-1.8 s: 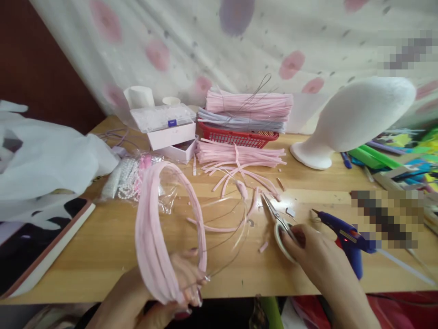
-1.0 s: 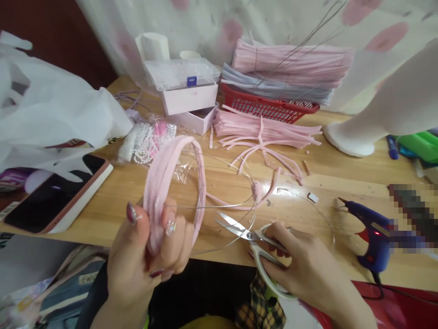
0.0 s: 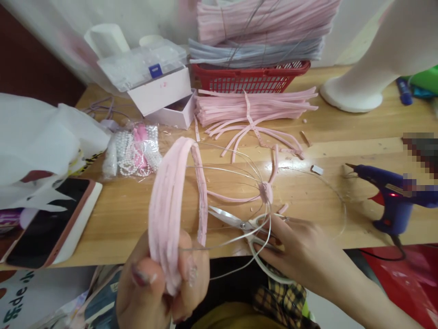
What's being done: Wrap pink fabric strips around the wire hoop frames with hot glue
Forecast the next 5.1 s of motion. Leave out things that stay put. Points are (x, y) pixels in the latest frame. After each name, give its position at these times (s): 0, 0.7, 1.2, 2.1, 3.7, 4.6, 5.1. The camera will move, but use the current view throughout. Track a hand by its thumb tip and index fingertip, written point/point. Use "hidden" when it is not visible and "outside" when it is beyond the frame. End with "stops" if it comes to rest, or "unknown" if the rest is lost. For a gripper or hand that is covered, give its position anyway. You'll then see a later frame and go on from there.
pink-wrapped wire hoop frame: (163, 208) (142, 197) (190, 187) (258, 165) (373, 217) (410, 212) (397, 218)
white-handled scissors: (252, 231) (269, 221) (265, 200) (343, 179) hidden (271, 210) (270, 208)
right hand: (260, 237)/(267, 242) (267, 228)/(285, 231) (239, 210)/(263, 204) (307, 184)/(325, 188) unknown

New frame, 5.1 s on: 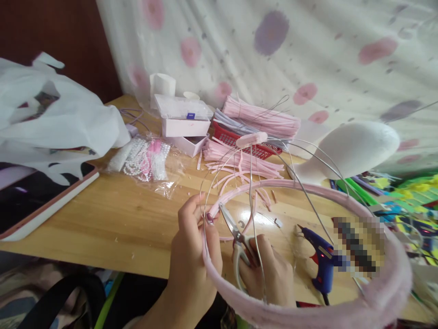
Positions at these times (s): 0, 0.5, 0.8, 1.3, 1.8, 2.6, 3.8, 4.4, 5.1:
pink-wrapped wire hoop frame: (305, 245) (311, 237) (306, 239) (302, 237) (291, 232) (279, 224) (303, 243) (290, 238) (307, 242)
left hand: (207, 217)/(202, 196) (206, 216)/(200, 196) (207, 219)/(199, 197) (204, 220)/(198, 196) (206, 222)/(200, 199) (201, 218)/(197, 195) (206, 229)/(203, 205) (204, 225)/(198, 200) (203, 227)/(195, 200)
right hand: (239, 248)/(249, 261) (241, 245)/(251, 258) (244, 250)/(253, 258) (243, 245)/(252, 250) (243, 244)/(252, 247) (245, 236)/(251, 240) (241, 245)/(252, 258) stops

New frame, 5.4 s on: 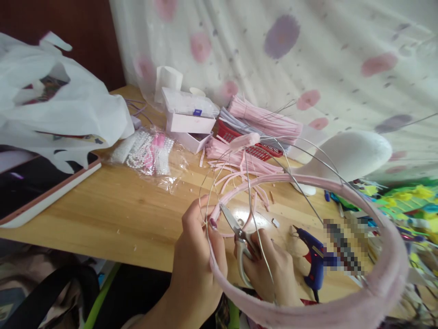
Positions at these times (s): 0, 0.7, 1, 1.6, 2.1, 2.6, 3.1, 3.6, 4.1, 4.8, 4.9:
pink-wrapped wire hoop frame: (307, 242) (318, 239) (321, 240) (313, 244) (296, 231) (298, 231) (305, 222) (275, 249) (276, 240) (303, 223) (306, 228)
white-handled scissors: (242, 238) (241, 237) (243, 237) (241, 236) (240, 234) (239, 234) (243, 230) (250, 234) (250, 232) (250, 241) (250, 242)
left hand: (209, 225)/(204, 199) (217, 226)/(203, 198) (216, 224)/(204, 199) (212, 222)/(203, 201) (215, 225)/(207, 211) (219, 226)/(205, 210) (213, 217)/(205, 193) (227, 228)/(230, 198) (224, 229)/(226, 189) (226, 237)/(213, 187) (229, 238)/(212, 188)
right hand: (244, 243)/(251, 256) (241, 239)/(251, 252) (247, 242)/(254, 251) (244, 243)/(253, 253) (249, 244)/(252, 251) (244, 243)/(251, 252) (245, 233)/(255, 243) (260, 236)/(268, 251) (262, 238)/(268, 245) (254, 248)/(266, 258) (255, 248)/(267, 259)

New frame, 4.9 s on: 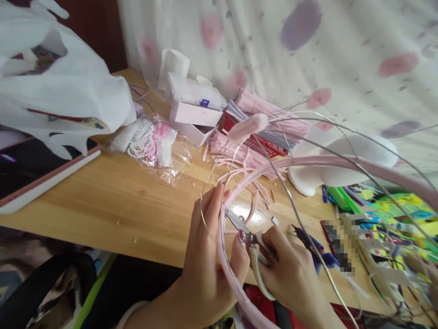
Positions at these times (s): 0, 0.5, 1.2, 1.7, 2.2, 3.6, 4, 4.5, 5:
pink-wrapped wire hoop frame: (323, 233) (328, 238) (325, 237) (332, 241) (329, 235) (320, 239) (319, 235) (320, 236) (326, 247)
white-handled scissors: (253, 239) (254, 246) (251, 245) (252, 244) (254, 246) (260, 246) stops
left hand: (235, 237)/(223, 185) (239, 243)/(225, 191) (237, 243)/(221, 191) (236, 239)/(222, 190) (232, 241)/(217, 187) (232, 245)/(221, 191) (233, 245)/(217, 192) (234, 249)/(217, 192) (231, 251)/(220, 195)
right hand: (257, 247)/(269, 258) (260, 250)/(271, 264) (260, 253)/(268, 265) (258, 252)/(269, 267) (257, 251)/(271, 262) (262, 248)/(275, 261) (263, 247)/(273, 261) (260, 250)/(277, 262) (263, 251)/(278, 266)

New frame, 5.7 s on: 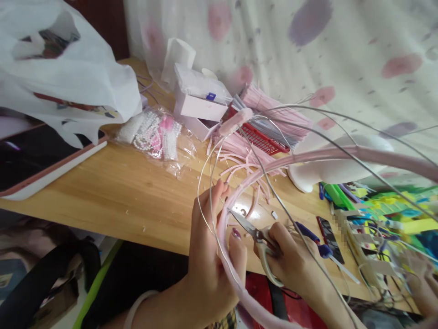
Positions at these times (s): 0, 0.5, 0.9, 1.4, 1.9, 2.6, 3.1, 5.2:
pink-wrapped wire hoop frame: (323, 228) (325, 229) (328, 237) (291, 207) (217, 153) (222, 166) (241, 173) (206, 168)
white-handled scissors: (259, 237) (261, 237) (261, 240) (278, 226) (270, 220) (284, 217) hidden (375, 271)
left hand: (236, 234)/(226, 182) (234, 236)/(227, 184) (238, 237)/(229, 186) (219, 213)/(212, 180) (213, 201)/(211, 177) (226, 200)/(219, 182) (229, 214)/(230, 194) (211, 206)/(205, 183)
right hand: (260, 239)/(275, 253) (262, 240)/(278, 252) (266, 242)/(278, 257) (268, 228)/(283, 246) (261, 221)/(267, 228) (265, 222)/(263, 220) (276, 201)/(265, 204) unknown

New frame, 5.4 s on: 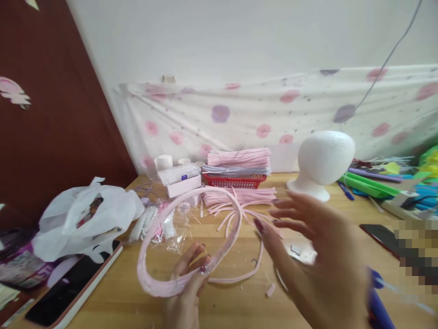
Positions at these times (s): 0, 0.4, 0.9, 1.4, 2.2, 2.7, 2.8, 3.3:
pink-wrapped wire hoop frame: (190, 240) (206, 252) (200, 251) (195, 251) (186, 234) (196, 236) (202, 238) (190, 236)
left hand: (204, 263)/(195, 248) (205, 255)/(196, 242) (200, 247)/(197, 243) (201, 254)/(189, 242) (203, 254)/(196, 242) (211, 263)/(203, 245) (214, 264)/(206, 247) (205, 260)/(198, 245)
right hand: (263, 228)/(282, 205) (248, 205)/(251, 210) (258, 209)/(252, 207) (251, 213)/(251, 205) (279, 204)/(279, 209) (253, 216)/(252, 222) (254, 216)/(251, 223) (276, 208)/(270, 218)

